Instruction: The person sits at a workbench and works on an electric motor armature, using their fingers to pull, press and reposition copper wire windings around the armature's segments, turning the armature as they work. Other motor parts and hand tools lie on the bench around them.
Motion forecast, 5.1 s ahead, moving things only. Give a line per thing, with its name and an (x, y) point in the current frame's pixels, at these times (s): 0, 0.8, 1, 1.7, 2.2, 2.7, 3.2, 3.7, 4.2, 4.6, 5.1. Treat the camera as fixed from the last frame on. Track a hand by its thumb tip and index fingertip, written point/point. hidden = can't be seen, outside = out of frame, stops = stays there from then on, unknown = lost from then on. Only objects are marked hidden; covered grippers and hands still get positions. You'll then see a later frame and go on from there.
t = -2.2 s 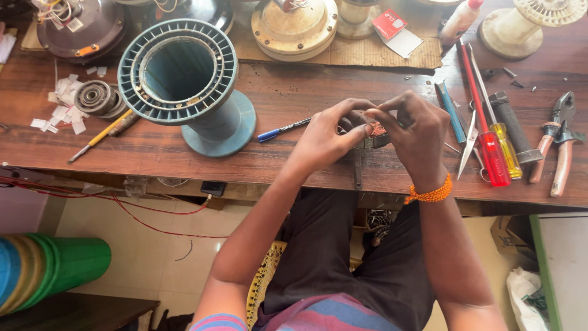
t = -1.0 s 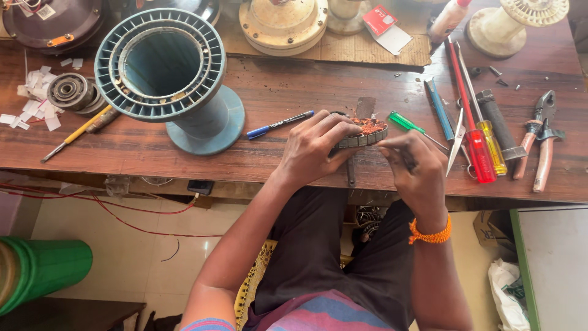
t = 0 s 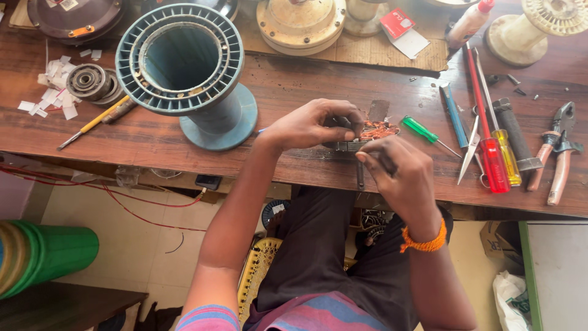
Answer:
left hand: (353, 140)/(361, 128) (368, 151)/(366, 133) (368, 151)/(366, 131) (355, 135)/(360, 127) (370, 159)/(376, 127) (367, 150)/(366, 132) (373, 133)/(373, 115) (354, 141)/(359, 133) (369, 156)/(372, 133) (369, 151)/(371, 132) (374, 125)/(376, 110)
right hand: (360, 152)/(368, 147) (397, 152)/(402, 149) (389, 136)/(393, 133) (367, 132)/(377, 128) (365, 167)/(369, 168) (390, 143)/(395, 141) (370, 118)/(380, 113) (355, 159)/(365, 155) (378, 164)/(384, 164) (387, 135)/(391, 132) (370, 108)/(382, 104)

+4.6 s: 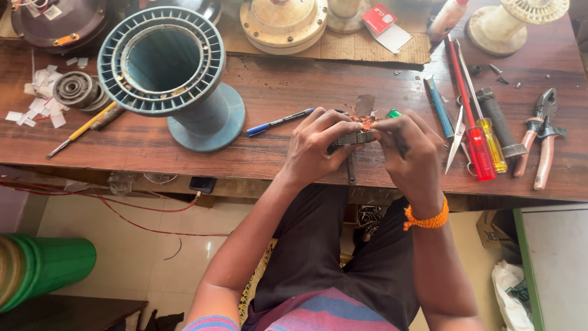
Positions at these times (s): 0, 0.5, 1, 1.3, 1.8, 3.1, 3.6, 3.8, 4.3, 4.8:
left hand: (359, 146)/(359, 128) (362, 121)/(364, 106) (346, 135)/(353, 123) (359, 153)/(362, 125) (358, 148)/(361, 126) (361, 155)/(361, 127) (358, 147)/(360, 127) (362, 146)/(357, 122) (347, 133)/(353, 124) (349, 154)/(356, 124)
right hand: (375, 130)/(379, 127) (357, 104)/(369, 99) (351, 154)/(358, 153) (367, 160)/(369, 158) (371, 131)/(375, 128) (362, 162)/(365, 162) (371, 129)/(376, 125) (362, 116)/(364, 109) (351, 123)/(364, 119) (350, 162)/(353, 163)

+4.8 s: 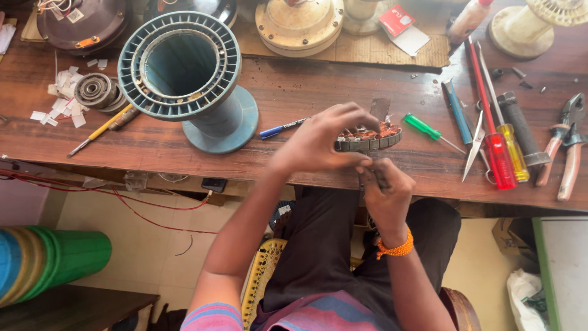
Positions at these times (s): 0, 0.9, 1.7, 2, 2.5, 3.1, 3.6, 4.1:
motor armature with copper windings: (367, 139) (360, 139) (365, 136) (366, 137) (361, 135) (355, 134) (298, 121) (356, 138)
left hand: (362, 158)/(370, 128) (368, 142)/(362, 116) (354, 145)/(358, 130) (368, 153)/(365, 131) (365, 148)/(365, 130) (364, 124)/(371, 116) (284, 113)/(288, 114) (356, 154)/(364, 123)
right hand: (363, 166)/(366, 167) (369, 121)/(372, 114) (353, 159)/(360, 160) (381, 159)/(388, 157) (377, 126)/(381, 121) (361, 110)/(374, 106) (294, 175)/(307, 170) (367, 155)/(365, 158)

